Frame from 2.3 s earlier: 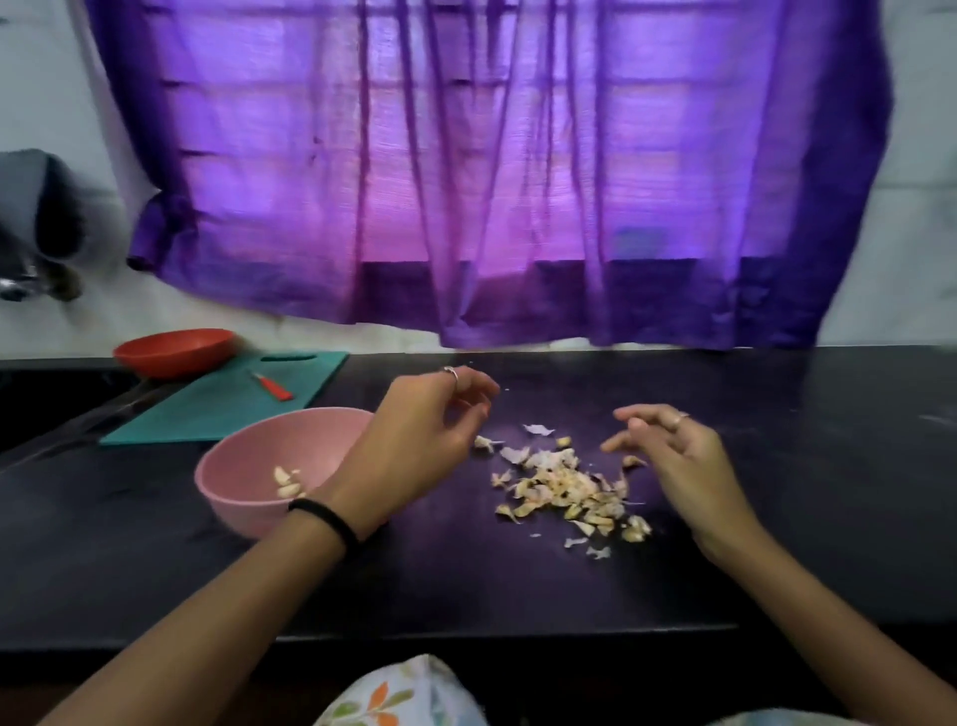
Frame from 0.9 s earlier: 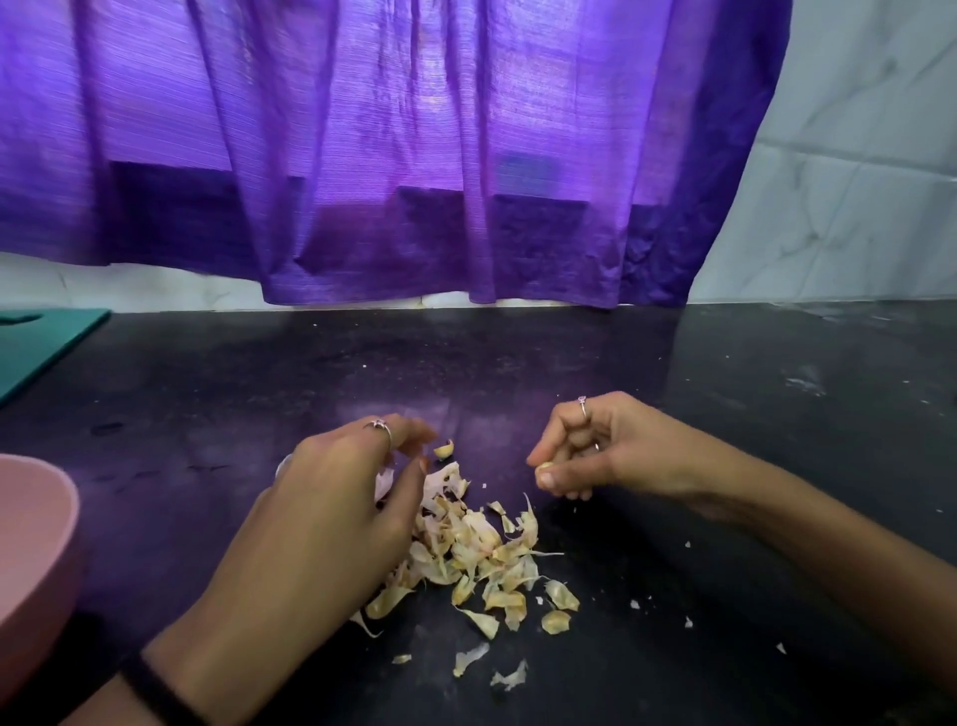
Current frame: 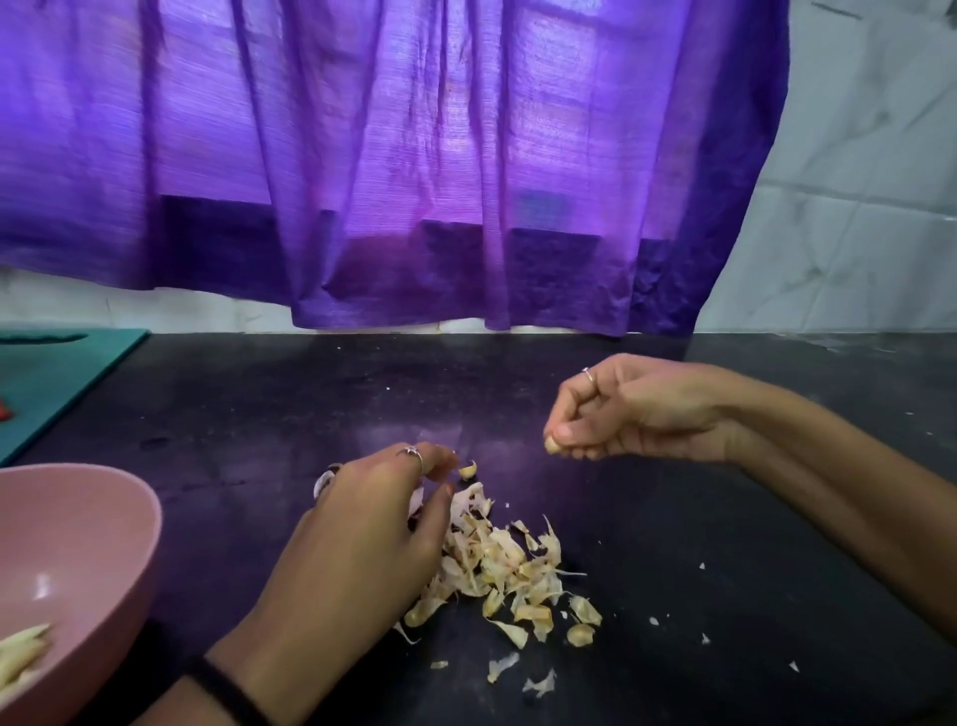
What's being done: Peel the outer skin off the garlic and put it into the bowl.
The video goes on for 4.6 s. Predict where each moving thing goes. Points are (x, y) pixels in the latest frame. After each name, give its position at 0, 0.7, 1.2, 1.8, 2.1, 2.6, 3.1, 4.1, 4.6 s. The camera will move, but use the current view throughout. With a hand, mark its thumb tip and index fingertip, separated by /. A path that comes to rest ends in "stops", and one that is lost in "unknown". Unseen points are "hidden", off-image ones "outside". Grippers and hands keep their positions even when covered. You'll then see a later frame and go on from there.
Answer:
garlic clove: (552, 445) (515, 458) (484, 470) (488, 468) (487, 470) (481, 464) (485, 458) (479, 474) (479, 472)
left hand: (456, 473)/(468, 449) (455, 478)/(474, 450) (500, 499)/(501, 454) (496, 489)/(508, 461) (493, 482)/(497, 461) (497, 485)/(496, 464) (498, 481)/(502, 458) (479, 473)/(503, 464) (483, 471)/(486, 477)
right hand: (559, 452)/(556, 447) (562, 518)/(552, 520) (489, 479)/(473, 471) (492, 450)/(481, 477) (501, 445)/(488, 459) (488, 465)/(476, 466) (483, 462)/(478, 473) (491, 469)/(477, 484) (494, 469)/(480, 485)

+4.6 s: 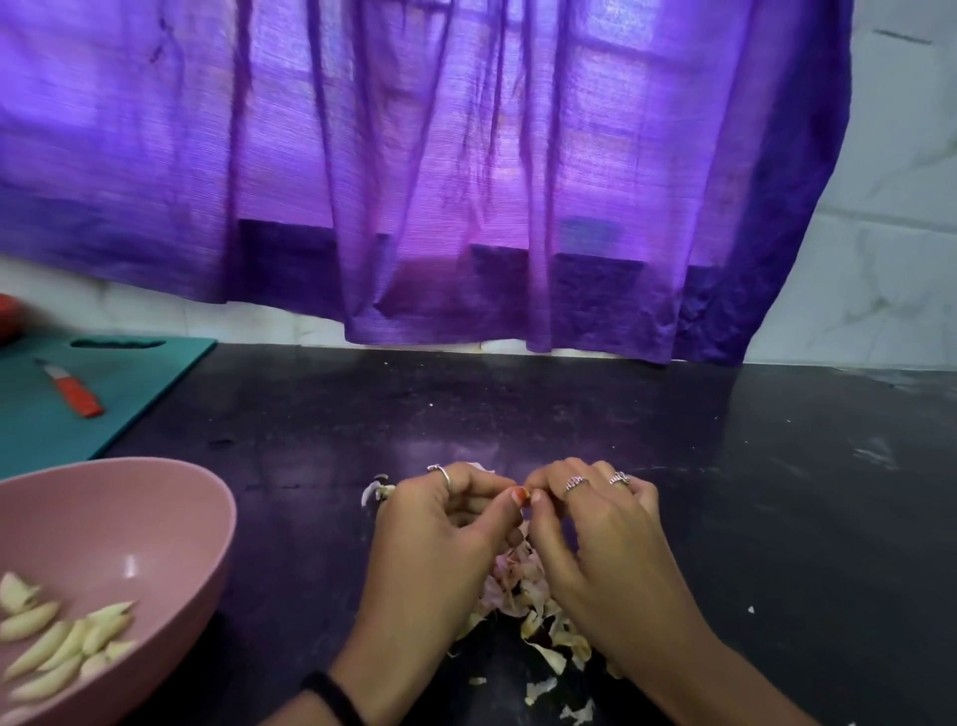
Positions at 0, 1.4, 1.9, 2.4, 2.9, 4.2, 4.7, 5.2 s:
garlic clove: (523, 493) (508, 492) (537, 507) (536, 502) (525, 493) (547, 498) (520, 493) (533, 496)
left hand: (527, 492)/(530, 498) (515, 503)/(522, 516) (537, 508)/(552, 517) (532, 506)/(549, 502) (520, 500)/(540, 489) (550, 515)/(562, 491) (522, 500)/(537, 484) (531, 508)/(545, 496)
right hand: (538, 490)/(523, 506) (532, 507)/(519, 524) (543, 503)/(541, 524) (555, 489)/(540, 526) (532, 499)/(529, 493) (552, 496)/(554, 507) (530, 511)/(538, 502) (529, 510)/(537, 504)

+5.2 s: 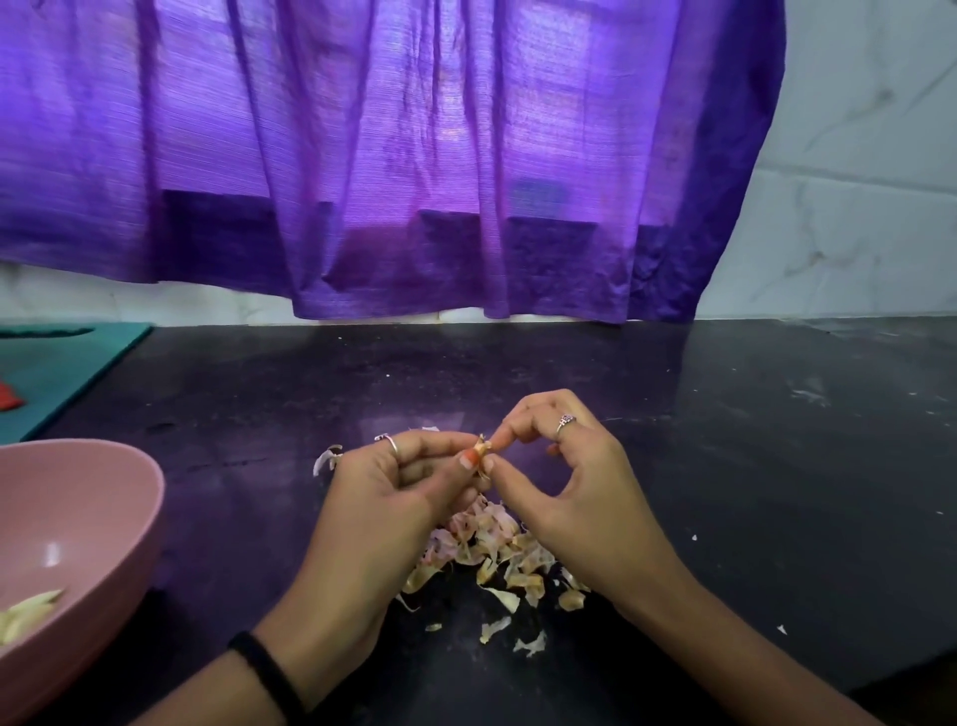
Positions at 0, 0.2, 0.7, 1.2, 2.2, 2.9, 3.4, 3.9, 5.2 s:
garlic clove: (481, 448) (482, 450) (491, 448) (486, 445) (453, 430) (461, 443) (477, 451) (477, 449) (488, 452)
left hand: (480, 459)/(493, 446) (487, 469)/(495, 446) (497, 459)/(499, 440) (488, 454)/(492, 440) (445, 436)/(461, 415) (454, 444)/(477, 421) (489, 461)/(500, 436) (481, 461)/(488, 428) (502, 463)/(506, 429)
right hand: (480, 462)/(486, 455) (479, 462)/(490, 456) (483, 450)/(493, 457) (484, 458)/(492, 463) (483, 447)/(508, 463) (512, 443)/(489, 459) (488, 443)/(485, 456) (488, 449)/(480, 462) (489, 458)/(490, 478)

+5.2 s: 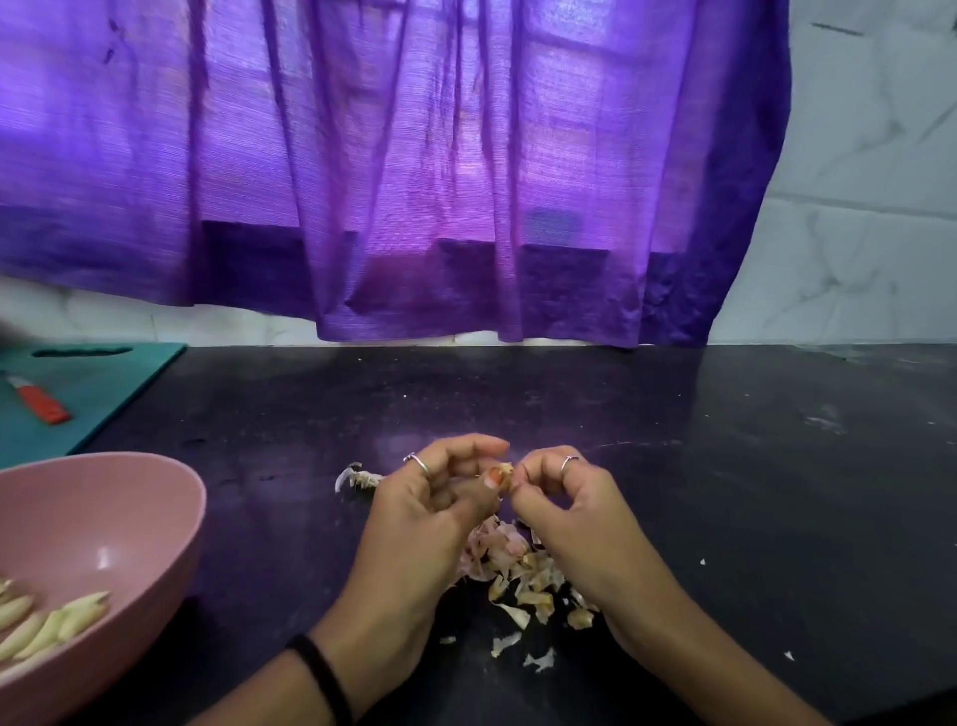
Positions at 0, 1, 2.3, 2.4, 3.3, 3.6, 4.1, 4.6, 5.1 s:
garlic clove: (501, 473) (462, 453) (509, 484) (513, 485) (528, 499) (533, 502) (534, 500) (528, 505) (510, 490)
left hand: (515, 484)/(518, 451) (460, 446)/(461, 434) (508, 487)/(519, 474) (511, 489)/(527, 475) (522, 502)/(534, 490) (526, 506)/(536, 493) (525, 510)/(562, 493) (529, 520)/(550, 505) (515, 497)/(522, 490)
right hand: (502, 479)/(502, 498) (516, 483)/(531, 474) (523, 475)/(514, 486) (527, 475)/(516, 483) (536, 485)/(530, 500) (532, 482)/(530, 506) (531, 482)/(530, 503) (537, 483)/(537, 508) (541, 494)/(548, 514)

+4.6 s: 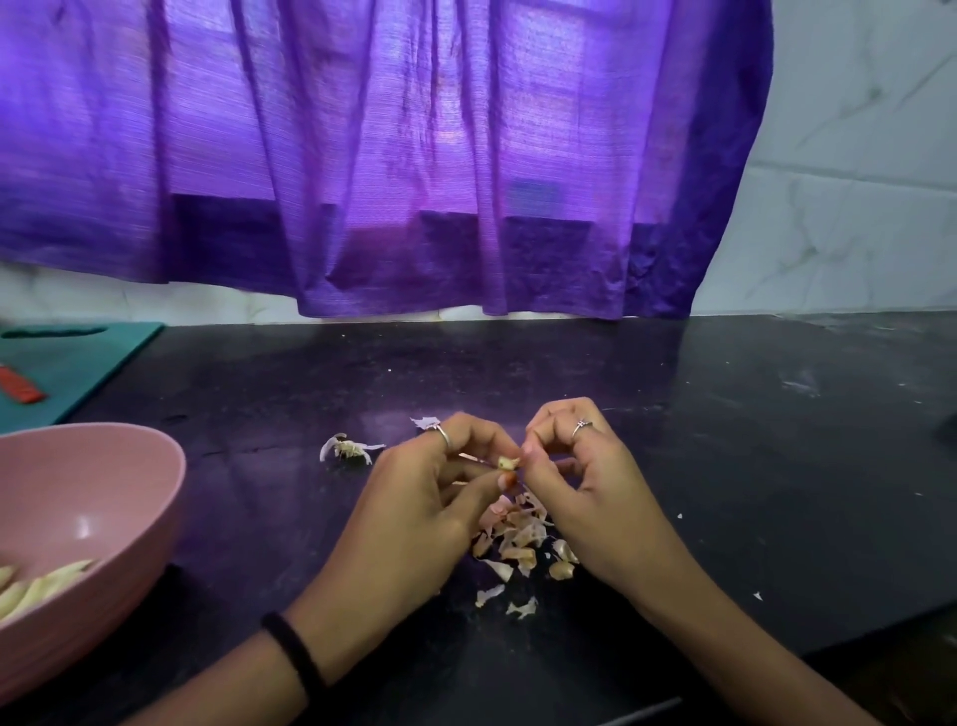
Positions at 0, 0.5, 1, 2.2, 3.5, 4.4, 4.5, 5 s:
garlic clove: (508, 464) (491, 451) (478, 441) (490, 450) (508, 463) (495, 457) (499, 460) (506, 461)
left hand: (509, 478)/(529, 460) (496, 457)/(502, 448) (478, 438)/(480, 413) (498, 458)/(497, 445) (504, 475)/(516, 463) (496, 461)/(506, 449) (502, 466)/(511, 452) (505, 471)/(508, 441)
right hand: (517, 443)/(518, 467) (522, 454)/(528, 472) (513, 455)/(519, 471) (484, 464)/(487, 468) (516, 470)/(510, 475) (507, 456)/(502, 471) (499, 466)/(507, 474) (507, 469)/(508, 476)

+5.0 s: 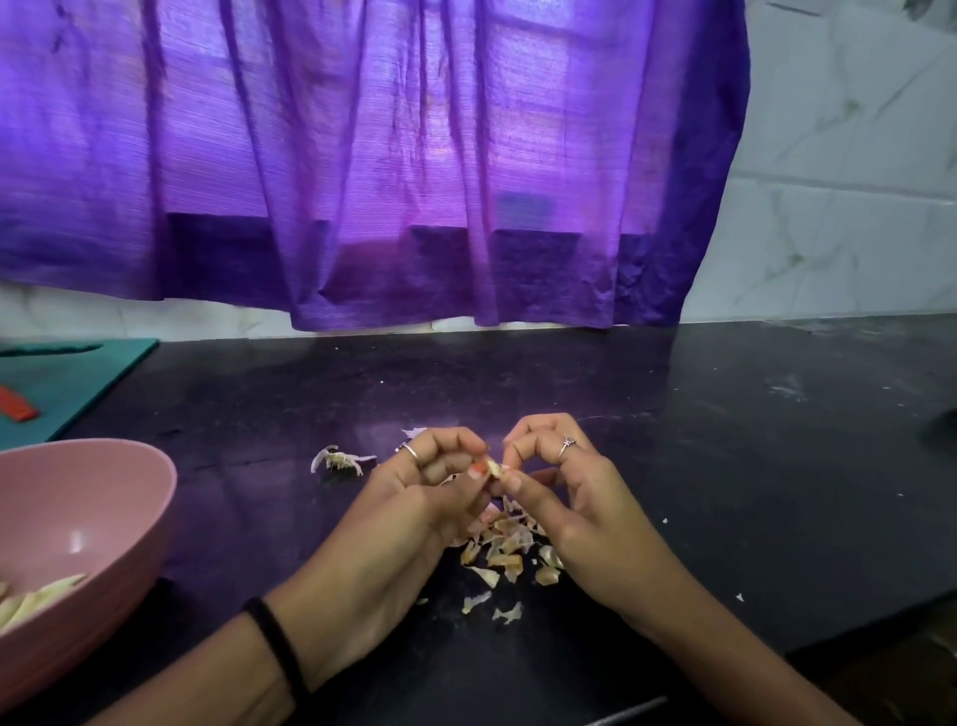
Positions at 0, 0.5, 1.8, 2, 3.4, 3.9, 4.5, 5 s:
garlic clove: (493, 469) (495, 469) (419, 399) (176, 392) (27, 583) stops
small garlic clove: hidden hidden (452, 449) (452, 449) (452, 449) (452, 445) (514, 474) (555, 515)
left hand: (491, 478)/(494, 449) (489, 474)/(498, 447) (421, 417)/(407, 379) (161, 403)/(151, 366) (392, 427)/(420, 421) (386, 432)/(414, 424) (396, 437)/(423, 434) (395, 441)/(419, 435)
right hand: (492, 476)/(494, 483) (495, 482)/(497, 489) (495, 451)/(487, 484) (507, 446)/(487, 480) (481, 439)/(433, 428) (454, 445)/(437, 437) (523, 473)/(500, 479) (560, 522)/(542, 519)

